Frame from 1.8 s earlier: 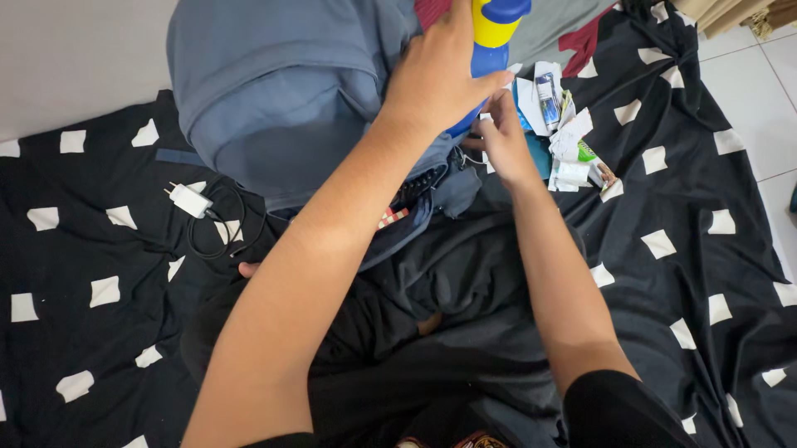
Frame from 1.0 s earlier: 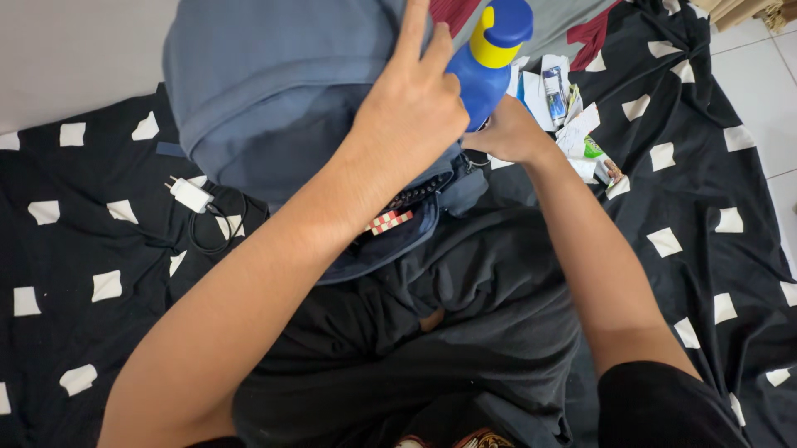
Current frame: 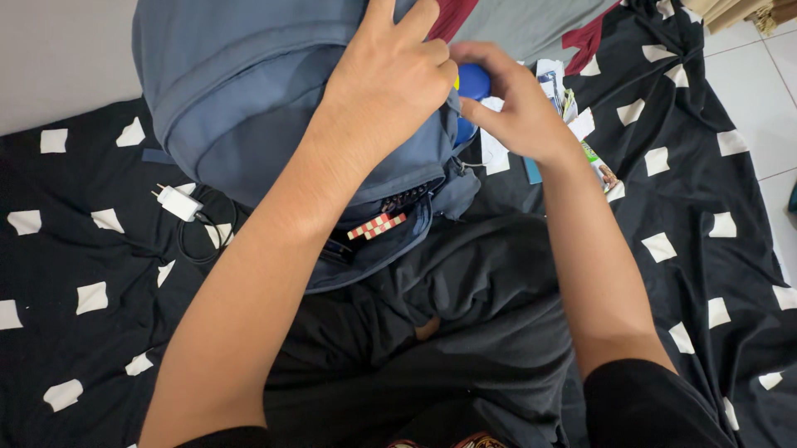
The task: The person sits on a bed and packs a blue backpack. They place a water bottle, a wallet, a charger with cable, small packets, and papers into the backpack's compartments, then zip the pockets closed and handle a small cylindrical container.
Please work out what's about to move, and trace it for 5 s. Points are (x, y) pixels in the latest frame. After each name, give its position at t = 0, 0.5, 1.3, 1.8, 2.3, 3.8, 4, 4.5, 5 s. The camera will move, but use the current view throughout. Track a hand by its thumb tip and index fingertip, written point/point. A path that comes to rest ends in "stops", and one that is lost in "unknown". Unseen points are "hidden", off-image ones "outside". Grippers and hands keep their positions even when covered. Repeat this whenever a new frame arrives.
blue bottle with yellow neck: (468, 100) (473, 100) (474, 76) stops
blue backpack: (280, 118) (283, 125) (323, 100) (314, 125) stops
small white paper scrap: hidden hidden hidden (498, 160) (570, 111) hidden hidden hidden hidden
crumpled white paper: (582, 124) (582, 124) (582, 124) (582, 124) hidden (599, 128) (601, 124) (582, 126) (583, 142)
left hand: (421, 75)/(419, 72) (442, 66)/(443, 58) (318, 155)/(311, 117) (231, 166)/(238, 157) (213, 170)/(209, 157) (210, 172)/(208, 161) (204, 172)/(207, 162) (204, 169)/(210, 158) (206, 167)/(213, 157)
right hand: (458, 109)/(456, 54) (461, 113)/(481, 46) (422, 144)/(422, 113) (482, 144)/(478, 140) (555, 105)/(567, 95) (536, 170)/(571, 150) (530, 174)/(582, 138) (538, 163)/(583, 147) (538, 178)/(582, 155)

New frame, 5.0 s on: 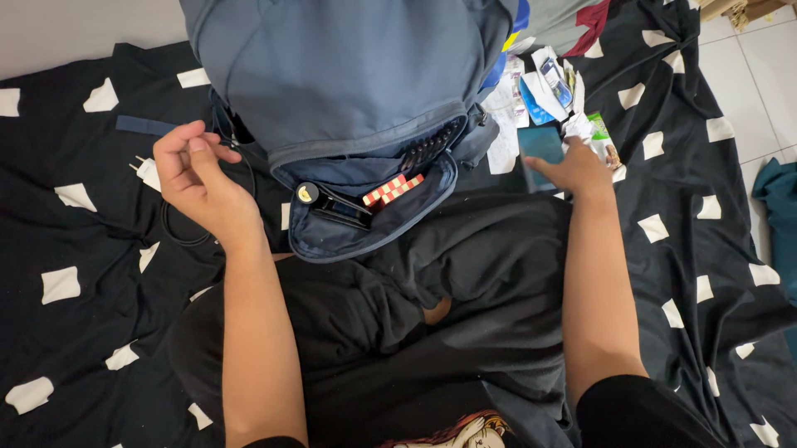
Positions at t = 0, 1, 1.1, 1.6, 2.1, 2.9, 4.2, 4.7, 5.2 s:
black wallet: hidden hidden hidden (541, 84) (525, 93) (504, 161) (333, 117) (331, 119) (355, 135)
bunch of papers and blue packets: (547, 87) (541, 81) (544, 71) (576, 73) (583, 78) stops
left hand: (193, 138)/(201, 128) (194, 145)/(201, 137) (194, 146)/(203, 139) (203, 147)/(208, 142) (206, 143)/(212, 136) (440, 223)/(419, 143) (347, 144)/(310, 114) (342, 146)/(307, 115) (366, 161)/(324, 115)
right hand: (530, 163)/(570, 141) (540, 98)/(554, 93) (525, 96)/(529, 95) (536, 112)/(547, 101) (505, 114)/(539, 97) (535, 191)/(563, 156) (424, 188)/(428, 177) (413, 190)/(418, 181) (416, 200)/(419, 169)

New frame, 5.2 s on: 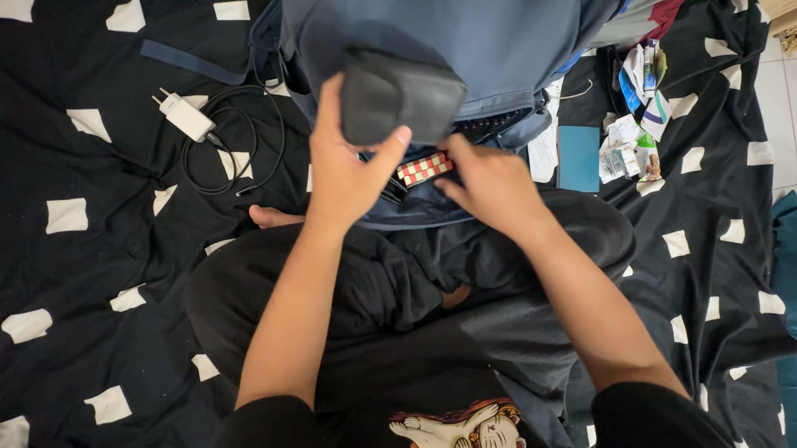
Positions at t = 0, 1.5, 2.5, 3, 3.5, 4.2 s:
blue backpack: (461, 60) (412, 63) (420, 71) stops
black wallet: (398, 102) (472, 138) (475, 143) (498, 138) (483, 149) (453, 154)
red and white checkered packet: (425, 168) hidden (426, 161) (451, 167) (433, 172) hidden
left hand: (406, 131)/(369, 75) (459, 167)/(460, 115) (426, 172)/(421, 146) (450, 177)/(441, 160) (425, 183)/(432, 169) (446, 180)/(438, 132)
right hand: (442, 180)/(452, 150) (496, 177)/(512, 201) (486, 160)/(490, 117) (502, 158)/(519, 114) (486, 168)/(492, 122) (454, 171)/(458, 128)

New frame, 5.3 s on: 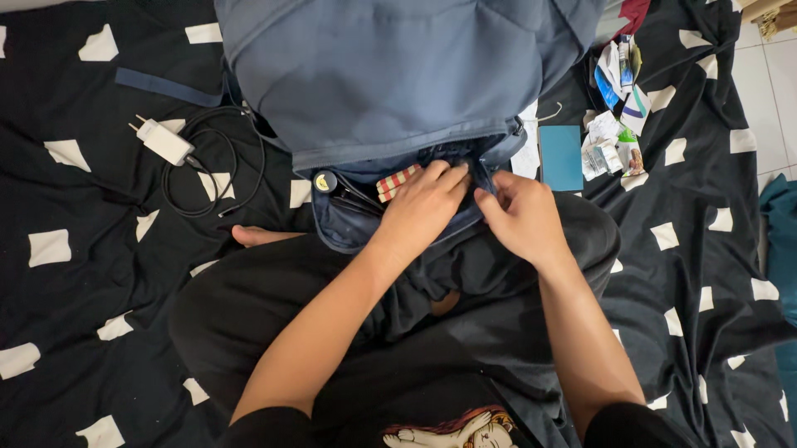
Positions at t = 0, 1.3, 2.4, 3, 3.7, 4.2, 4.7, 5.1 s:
blue backpack: (398, 87) (358, 71) (389, 63) (413, 75) (413, 75) (422, 75) (422, 77) (428, 72)
black wallet: (451, 154) (457, 175) (457, 175) hidden hidden hidden hidden hidden
black sunglasses: hidden (572, 59) hidden (476, 165) (509, 124) (472, 143) (394, 157) (380, 159)
teal booklet: (560, 158) (560, 158) (557, 170) (540, 162) stops
left hand: (453, 198)/(462, 177) (415, 181)/(411, 167) (438, 185)/(443, 181) (464, 212)/(462, 198) (380, 171)/(375, 150) (403, 177)/(399, 151) (388, 176)/(390, 176) (366, 177)/(364, 177)
right hand: (481, 191)/(493, 204) (561, 80)/(560, 78) (614, 103)/(615, 88) (488, 145)/(447, 125) (510, 124)/(523, 91) (484, 152)/(490, 121) (411, 164)/(402, 140) (404, 157)/(400, 147)

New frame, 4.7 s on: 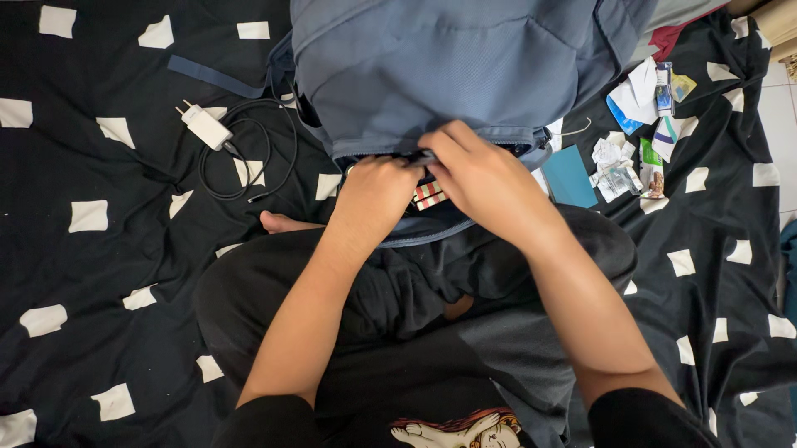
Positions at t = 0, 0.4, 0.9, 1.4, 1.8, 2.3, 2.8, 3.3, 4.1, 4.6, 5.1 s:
blue backpack: (455, 85) (461, 81) (463, 83) (469, 68) (469, 68) (469, 68) (469, 68) (452, 58) (460, 75) stops
white charger with black cable: (207, 127) (207, 127) (207, 127) (207, 127) (219, 117) (210, 62) (236, 130) (252, 103) (328, 145) (47, 114) (428, 134)
left hand: (410, 179)/(411, 180) (388, 178)/(386, 179) (390, 179)/(388, 179) (286, 102)/(292, 106) (248, 117)/(193, 117) (230, 66)/(216, 66) (265, 162)/(280, 104) (247, 116)/(294, 94) (357, 187)/(330, 137) (46, 167)/(33, 116) (430, 162)/(422, 119)
right hand: (435, 168)/(429, 144) (428, 161)/(425, 151) (419, 167)/(417, 153) (595, 135)/(584, 138) (630, 107)/(621, 123) (631, 117)/(618, 131) (561, 152)/(558, 167) (462, 173)/(530, 118) (407, 299)/(420, 286) (693, 199)/(681, 197) (430, 269)/(429, 239)

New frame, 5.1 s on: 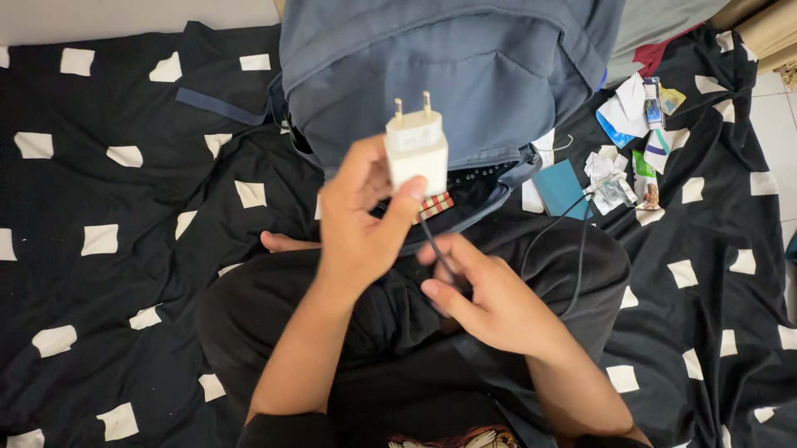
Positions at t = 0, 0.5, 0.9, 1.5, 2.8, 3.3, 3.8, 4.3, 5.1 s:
white charger with black cable: (417, 154) (464, 230) (426, 160) (437, 179) (443, 179) (463, 228) (478, 210) (446, 200) (442, 170)
left hand: (420, 181)/(411, 140) (447, 255)/(458, 201) (424, 193)/(424, 136) (429, 200)/(427, 160) (440, 214)/(441, 171) (445, 255)/(457, 213) (457, 241)/(468, 196) (433, 223)/(443, 179) (436, 203)/(426, 163)
right hand: (426, 285)/(425, 255) (558, 168)/(558, 167) (426, 226)/(423, 210) (569, 201)/(565, 211) (437, 229)/(444, 222) (515, 218)/(531, 208) (522, 173)/(507, 178) (513, 230)/(525, 228) (440, 225)/(428, 221)

